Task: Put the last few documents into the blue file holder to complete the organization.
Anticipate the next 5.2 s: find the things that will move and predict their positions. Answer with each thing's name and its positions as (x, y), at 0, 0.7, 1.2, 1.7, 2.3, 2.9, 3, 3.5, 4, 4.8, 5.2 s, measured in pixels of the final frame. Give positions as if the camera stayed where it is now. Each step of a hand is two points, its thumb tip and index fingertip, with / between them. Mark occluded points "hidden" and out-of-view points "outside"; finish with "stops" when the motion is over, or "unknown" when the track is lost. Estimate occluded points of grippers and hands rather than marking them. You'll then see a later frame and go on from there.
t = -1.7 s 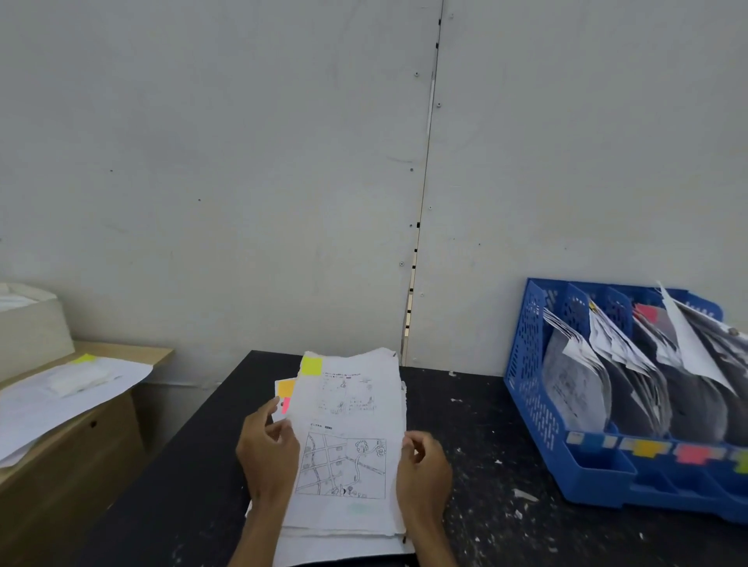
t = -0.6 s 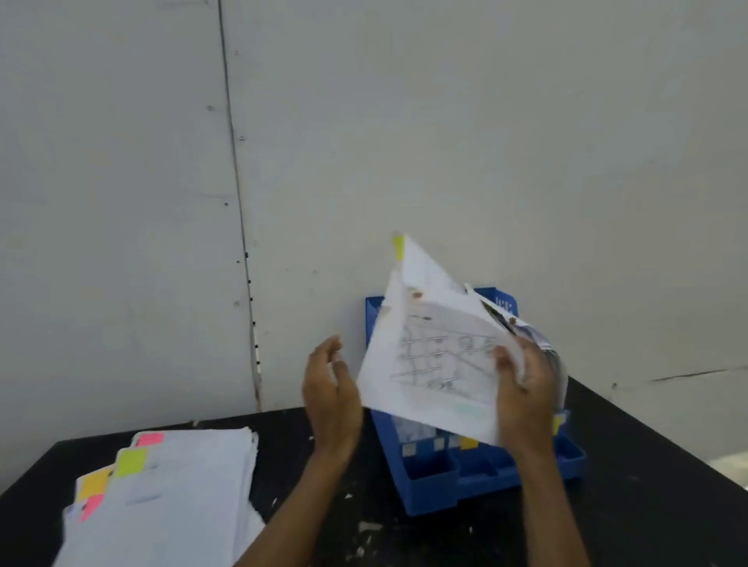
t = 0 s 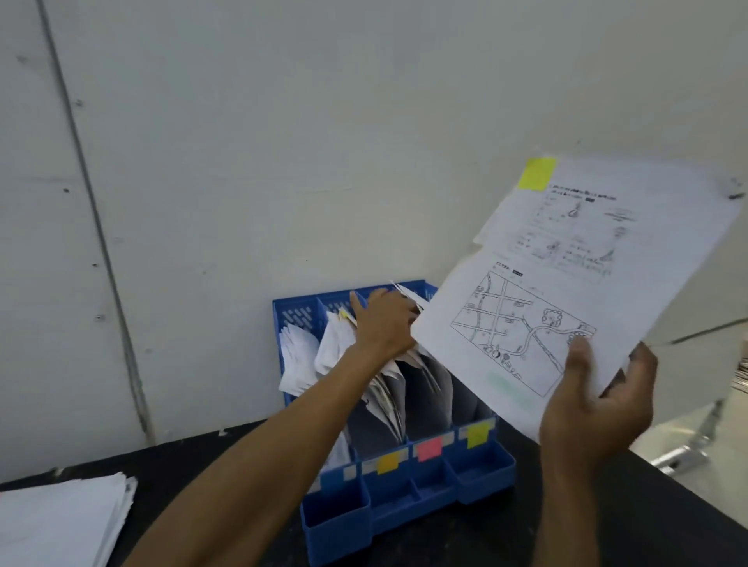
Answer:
map worksheet with yellow-green tab: (567, 286) (506, 305) (451, 308) (444, 323) (445, 341) (439, 355) (436, 355) (426, 357) (439, 347) (452, 348) (445, 341)
left hand: (420, 321)/(413, 326) (435, 255)/(447, 289) (445, 281)/(448, 287) (428, 331)/(426, 321) (434, 276)/(417, 258) (432, 318)/(417, 292) (423, 318)/(420, 277) (421, 319)/(426, 259) (412, 294)/(399, 259) (409, 297)/(414, 283) (342, 281)/(351, 274)
right hand: (583, 339)/(612, 323) (477, 364)/(492, 360) (457, 364)/(457, 368) (463, 378)/(462, 386) (458, 404)/(450, 387) (441, 387)/(452, 374) (441, 394)/(449, 369) (434, 373)/(435, 345) (457, 377)/(468, 377) (469, 383)/(483, 368) (460, 363)/(480, 343)

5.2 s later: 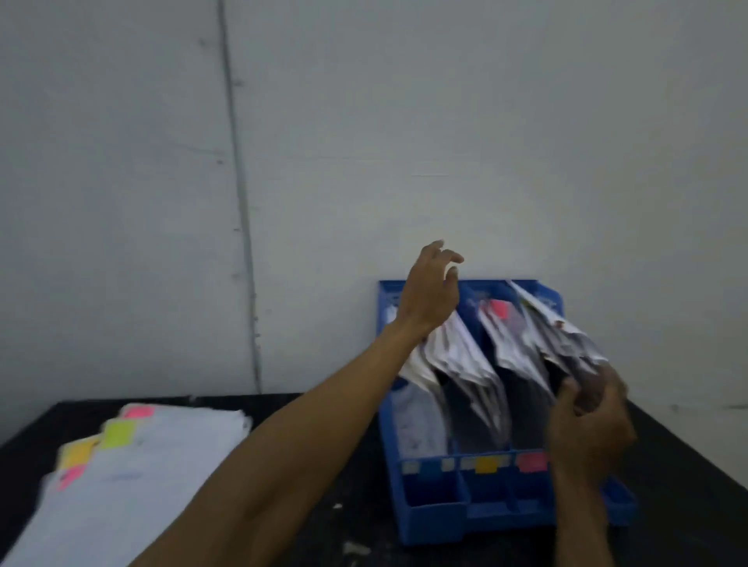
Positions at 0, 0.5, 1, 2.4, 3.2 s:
map worksheet with yellow-green tab: (559, 351) (526, 380) (526, 380) (526, 380) hidden
mostly blank sheet with yellow-green tab: (129, 497) (129, 497) (116, 539) (114, 516) (645, 356)
left hand: (447, 271)/(456, 265) (65, 502)/(68, 480) (28, 522)/(27, 493) (31, 513)/(45, 487) (496, 351)/(501, 340)
right hand: (576, 378)/(603, 360) (198, 483)/(203, 471) (166, 543)/(177, 524) (183, 491)/(171, 507) outside/(744, 387)

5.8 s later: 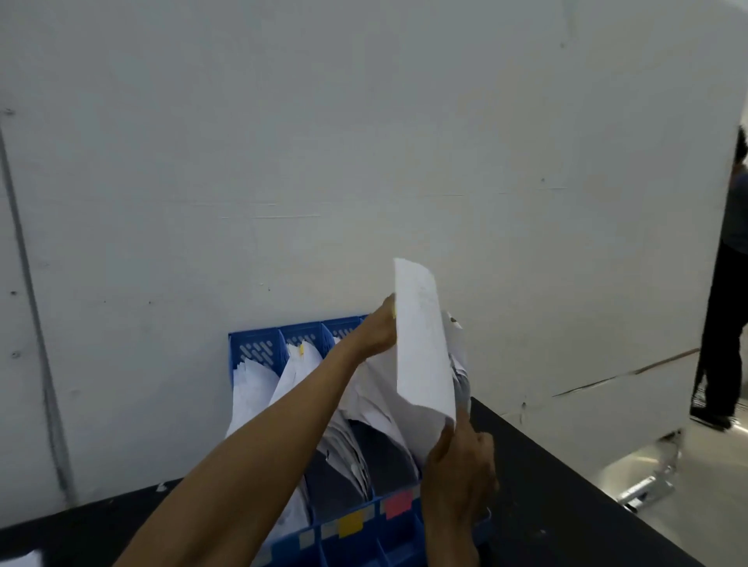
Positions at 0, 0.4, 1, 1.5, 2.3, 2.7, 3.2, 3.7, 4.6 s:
mostly blank sheet with yellow-green tab: (418, 362) (417, 369) (416, 379) (415, 391) (410, 387) (403, 387) (413, 391) (415, 382) (379, 401)

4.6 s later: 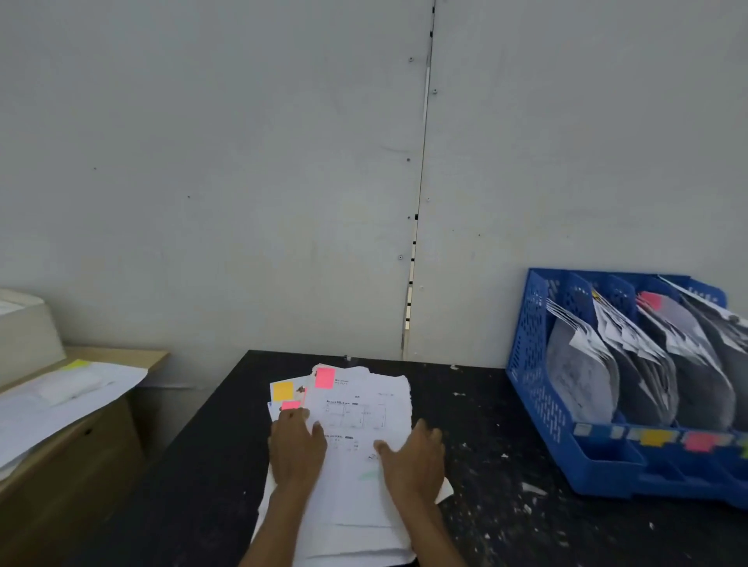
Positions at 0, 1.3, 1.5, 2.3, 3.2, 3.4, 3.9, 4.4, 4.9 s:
table worksheet with pink tab: (356, 442) (441, 374) (630, 350) outside (675, 332) (688, 342) (679, 353) (683, 350) (691, 365)
left hand: (314, 426)/(305, 415) (363, 348)/(364, 343) (497, 318)/(505, 309) (672, 318)/(670, 313) (684, 288)/(682, 266) (675, 279)/(677, 228) (648, 300)/(654, 292) (653, 296)/(669, 248) (383, 361)/(384, 343)
right hand: (378, 436)/(417, 422) (491, 373)/(487, 378) (733, 351)/(722, 343) outside (693, 387)/(698, 382) (727, 375)/(716, 390) (706, 398)/(711, 406) (718, 398)/(715, 392) (590, 344)/(586, 339)

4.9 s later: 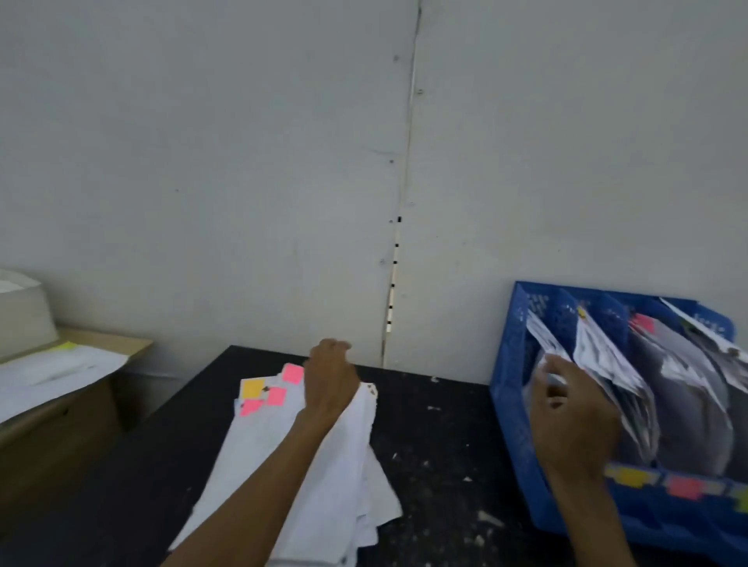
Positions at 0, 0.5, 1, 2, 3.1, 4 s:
REJECTED-stamped sheet with pink tab: (306, 474) (306, 474) (312, 461) outside (712, 379) (682, 385)
left hand: (343, 368)/(348, 350) (258, 425)/(246, 416) (252, 421)/(243, 409) outside/(737, 337) (691, 309)/(680, 327) (675, 314)/(647, 283)
right hand: (549, 369)/(546, 363) (326, 456)/(345, 442) (350, 448)/(347, 454) outside (711, 418)/(717, 423) (689, 413)/(687, 428)

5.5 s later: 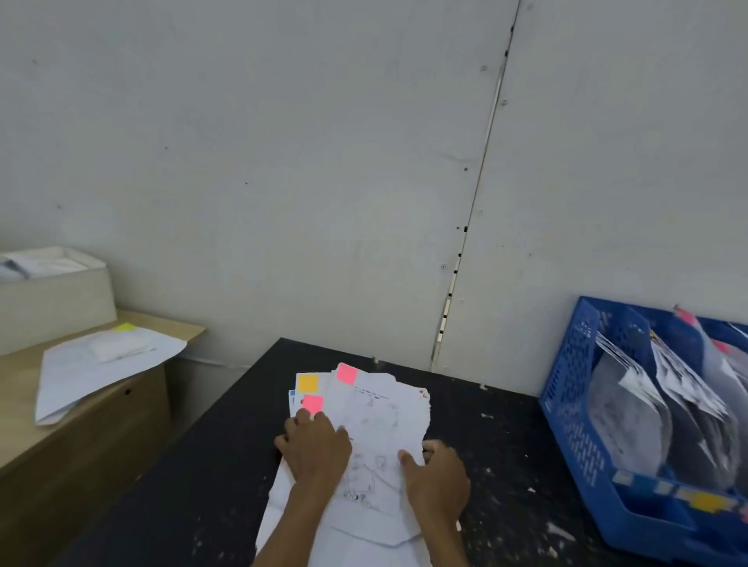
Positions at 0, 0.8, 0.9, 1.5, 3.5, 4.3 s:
map worksheet with pink tab: (372, 456) (388, 454) (388, 451) (544, 386) (740, 383) outside
left hand: (339, 423)/(323, 423) (324, 422)/(326, 416) (329, 424)/(327, 414) (502, 379)/(506, 375) (735, 347)/outside outside
right hand: (402, 446)/(415, 450) (443, 439)/(441, 439) (443, 438)/(443, 432) (592, 393)/(593, 380) outside outside

